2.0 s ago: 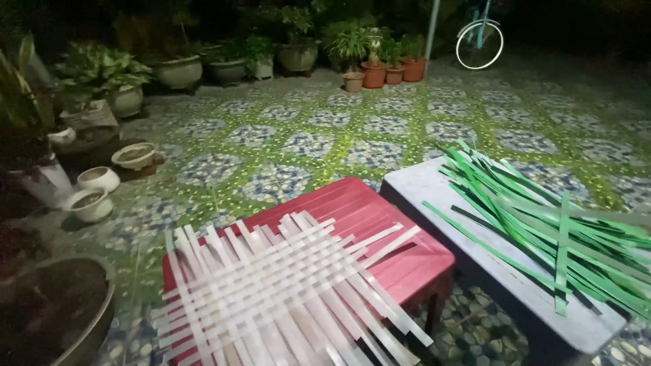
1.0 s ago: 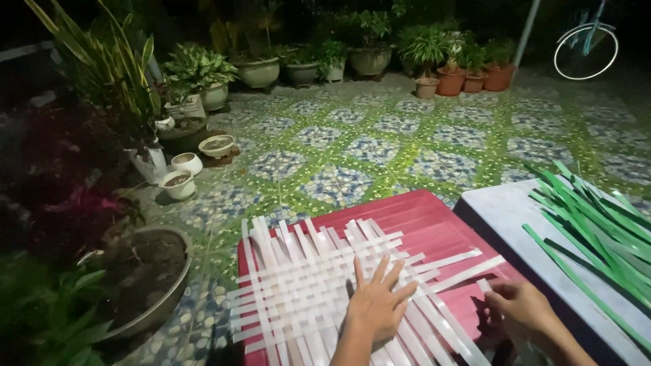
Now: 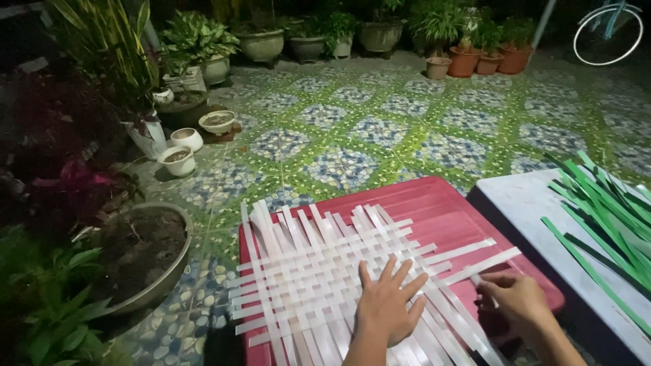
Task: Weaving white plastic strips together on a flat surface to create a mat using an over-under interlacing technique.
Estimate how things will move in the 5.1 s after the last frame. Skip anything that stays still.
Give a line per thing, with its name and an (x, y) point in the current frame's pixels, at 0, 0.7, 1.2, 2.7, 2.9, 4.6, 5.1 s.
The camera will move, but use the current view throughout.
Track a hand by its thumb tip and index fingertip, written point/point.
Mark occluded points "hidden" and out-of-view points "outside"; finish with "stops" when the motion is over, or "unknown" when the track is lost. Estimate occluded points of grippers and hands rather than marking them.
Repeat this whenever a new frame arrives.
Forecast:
single white plastic strip: (500, 315) (495, 317) (498, 321) (502, 316) (505, 319) hidden (379, 299)
left hand: (426, 297)/(427, 274) (423, 296)/(424, 274) (424, 296)/(426, 273) (424, 296)/(425, 273) (424, 295)/(425, 272) (293, 297)/(263, 277) (247, 295)/(238, 268)
right hand: (473, 279)/(475, 282) (469, 282)/(466, 281) (460, 277)/(453, 281) (452, 279)/(457, 292) (452, 279)/(456, 291) unknown

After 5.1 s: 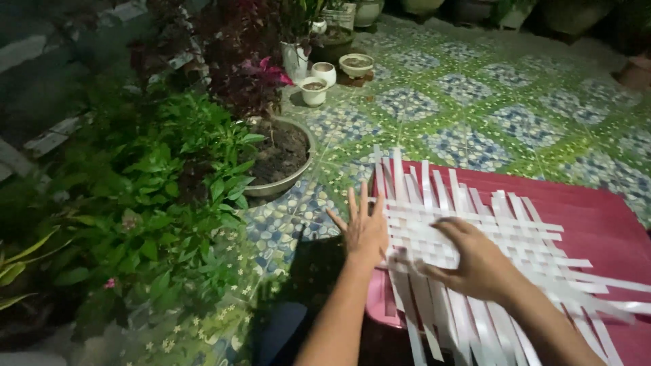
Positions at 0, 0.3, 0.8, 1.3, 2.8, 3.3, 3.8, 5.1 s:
single white plastic strip: (529, 277) (477, 234) (466, 228) (483, 230) outside outside outside outside
left hand: (382, 218)/(380, 193) (378, 230)/(377, 201) (380, 229)/(373, 200) (380, 227)/(377, 201) outside outside outside outside
right hand: (426, 271)/(432, 229) (395, 271)/(383, 213) (378, 276)/(379, 213) (416, 239)/(410, 205) outside outside outside outside

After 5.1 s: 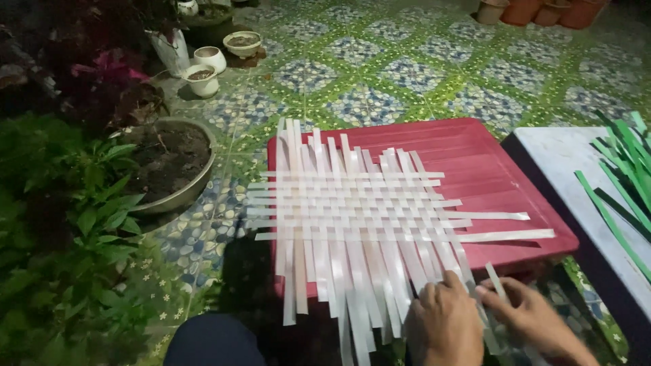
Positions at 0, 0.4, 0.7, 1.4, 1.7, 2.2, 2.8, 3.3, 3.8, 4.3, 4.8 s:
woven mat of white plastic strips: (358, 210) (352, 200) (344, 191) (345, 180) (340, 177) stops
single white plastic strip: (524, 336) (494, 332) (485, 311) (523, 273) (519, 257) (526, 255) (517, 240) (500, 229) (499, 221) stops
left hand: (468, 293)/(450, 284) (451, 281)/(449, 269) (447, 269)/(445, 247) (458, 237)/(431, 218) (444, 225)/(431, 229) (443, 228)/(429, 223) (470, 299)/(436, 217) (428, 241)/(423, 220) (421, 226)/(412, 205) (437, 267)/(409, 218) (436, 332)/(416, 248)
right hand: (478, 292)/(477, 296) (460, 285)/(454, 287) (456, 260)/(452, 267) (464, 219)/(482, 227) (472, 216)/(477, 228) (453, 229)/(450, 232) (444, 217)/(443, 217) (445, 220)/(440, 218) (437, 216)/(434, 216) (441, 213)/(444, 206) (436, 213)/(438, 206)

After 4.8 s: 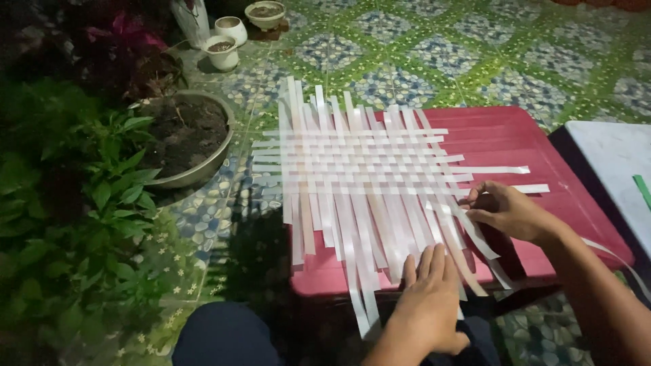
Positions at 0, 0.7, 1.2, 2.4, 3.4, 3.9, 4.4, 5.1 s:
single white plastic strip: (544, 226) (545, 225) (527, 248) (535, 239) (508, 222) stops
left hand: (465, 346)/(447, 251) (433, 236)/(429, 227) (430, 229)/(428, 202) (495, 235)/(486, 198) (445, 280)/(441, 210) (404, 275)/(413, 251) (440, 267)/(422, 257) (418, 240)/(414, 222)
right hand: (470, 211)/(474, 204) (469, 212)/(467, 205) (491, 234)/(487, 228) (512, 239)/(498, 223) (474, 223)/(472, 212) (477, 222)/(476, 212) stops

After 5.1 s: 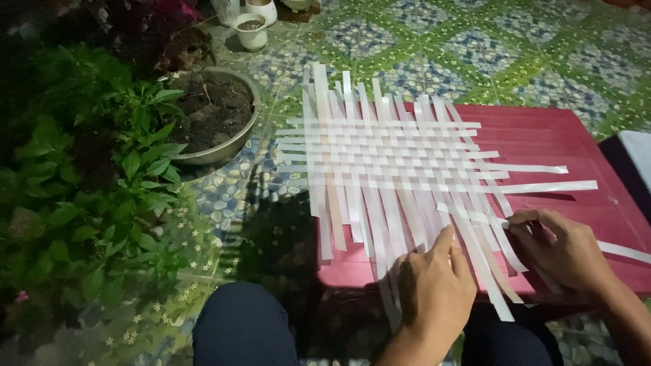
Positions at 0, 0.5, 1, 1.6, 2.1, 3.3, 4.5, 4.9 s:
single white plastic strip: (551, 234) (553, 235) (552, 228) (546, 226) (543, 226) (517, 243) stops
left hand: (457, 246)/(452, 226) (440, 250)/(431, 254) (469, 220)/(477, 214) (483, 250)/(496, 245) (481, 267)/(501, 262) (426, 254)/(411, 216) (422, 290)/(420, 256) (412, 287)/(414, 257)
right hand: (515, 233)/(517, 225) (515, 235)/(520, 222) (514, 232)/(526, 224) (509, 232)/(515, 221) (528, 229)/(521, 218) (428, 303)/(427, 261) (431, 306)/(428, 274) (432, 288)/(420, 270)

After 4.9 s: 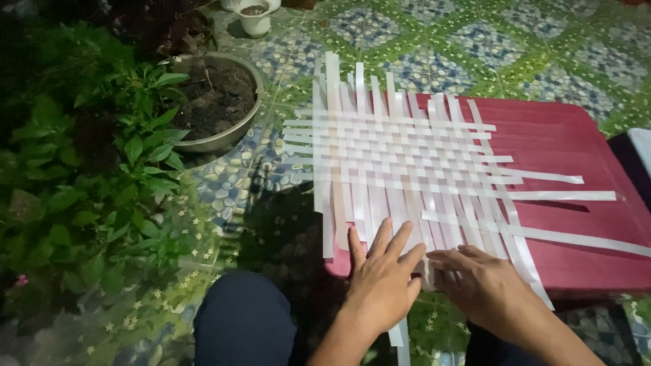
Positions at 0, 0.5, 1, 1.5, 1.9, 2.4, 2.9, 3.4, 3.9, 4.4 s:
single white plastic strip: (541, 235) (541, 235) (541, 235) (545, 231) (541, 226) (538, 228) (526, 226) (520, 233) (520, 233) (509, 247)
left hand: (422, 277)/(425, 247) (452, 253)/(420, 233) (440, 239)/(426, 210) (438, 240)/(423, 213) (445, 239)/(425, 200) (447, 239)/(426, 212) (426, 260)/(419, 226) (422, 292)/(419, 254) (391, 259)/(393, 215) (397, 225)/(392, 213)
right hand: (441, 278)/(429, 260) (463, 250)/(458, 237) (485, 245)/(476, 221) (569, 239)/(557, 227) (570, 232)/(554, 222) (564, 234)/(550, 227) (548, 230)/(537, 218) (426, 283)/(408, 233) (430, 260)/(419, 239) (405, 249)/(402, 215)

